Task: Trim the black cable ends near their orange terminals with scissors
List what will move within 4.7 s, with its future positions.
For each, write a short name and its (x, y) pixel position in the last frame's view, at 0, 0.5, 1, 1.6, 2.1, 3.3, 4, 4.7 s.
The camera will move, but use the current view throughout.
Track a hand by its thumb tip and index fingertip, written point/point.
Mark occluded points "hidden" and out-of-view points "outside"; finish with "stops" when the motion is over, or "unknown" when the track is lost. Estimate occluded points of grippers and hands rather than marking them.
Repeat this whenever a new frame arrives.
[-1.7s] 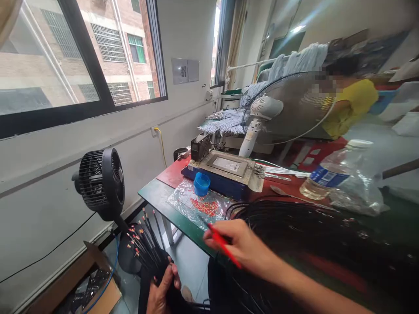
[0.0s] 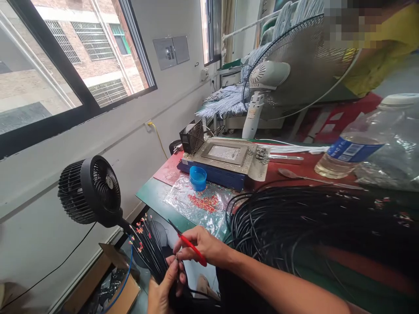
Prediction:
red-handled scissors: (188, 243) (187, 264) (188, 265) (188, 243) (190, 241) (190, 245) (188, 249) (187, 252)
bundle of black cables with orange terminals: (151, 251) (139, 257) (142, 254) (151, 251) (153, 248) (153, 249) stops
single black cable: (195, 291) (192, 290) (194, 292) (198, 289) (201, 287) stops
left hand: (177, 259)/(181, 261) (164, 257)/(166, 256) (165, 258)/(168, 259) (175, 259)/(177, 260) (182, 264)/(180, 261) (180, 267)/(180, 265) (176, 261)/(180, 263) (176, 260)/(178, 262)
right hand: (179, 252)/(178, 251) (179, 279)/(193, 268) (182, 274)/(199, 271) (178, 249)/(188, 261) (179, 251)/(188, 258) (180, 260)/(193, 264) (178, 263)/(189, 265) (177, 265)/(191, 264)

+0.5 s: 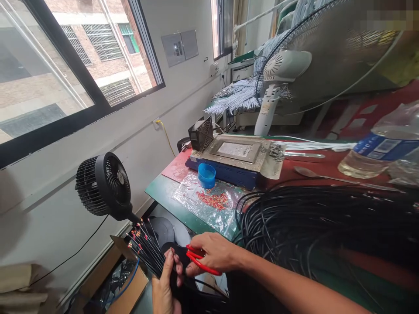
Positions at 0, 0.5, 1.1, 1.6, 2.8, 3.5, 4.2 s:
red-handled scissors: (196, 258) (196, 259) (197, 238) (199, 236) (199, 240) (197, 243) (195, 247)
bundle of black cables with orange terminals: (149, 249) (152, 246) (160, 243) stops
single black cable: (200, 283) (202, 285) (206, 282) (210, 281) stops
left hand: (172, 250)/(174, 249) (174, 251)/(176, 252) (184, 252)/(186, 254) (191, 258)/(188, 255) (189, 260)/(188, 259) (184, 254)/(188, 257) (185, 253)/(186, 255)
right hand: (187, 271)/(202, 262) (190, 267)/(208, 265) (186, 243)/(196, 255) (188, 245)/(197, 252) (189, 253)/(201, 258) (187, 256)/(198, 259) (185, 258)/(200, 258)

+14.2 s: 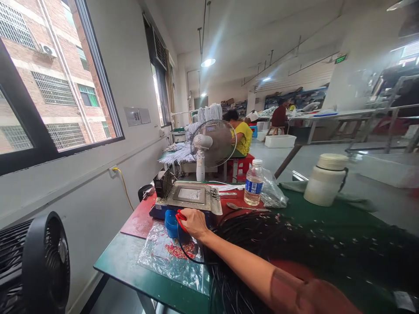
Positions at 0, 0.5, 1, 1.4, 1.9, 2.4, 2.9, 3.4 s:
red-handled scissors: (180, 217) outside outside outside outside outside outside outside
single black cable: (183, 249) outside outside outside outside outside stops
right hand: (179, 216)/(184, 222) outside outside outside outside outside outside outside

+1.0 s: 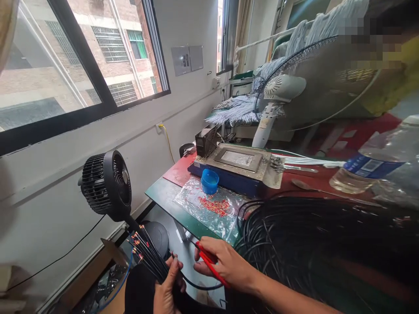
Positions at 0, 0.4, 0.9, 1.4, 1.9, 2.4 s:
red-handled scissors: (206, 259) (208, 269) (206, 279) (208, 278) (208, 277) (208, 275)
left hand: (177, 258)/(176, 257) (183, 261)/(179, 256) (178, 263)/(178, 259) (182, 265)/(176, 258) stops
right hand: (193, 266)/(202, 264) (198, 276)/(203, 288) (200, 290)/(212, 290) (200, 293)/(210, 309) (200, 294)/(214, 309) (200, 291)/(210, 310)

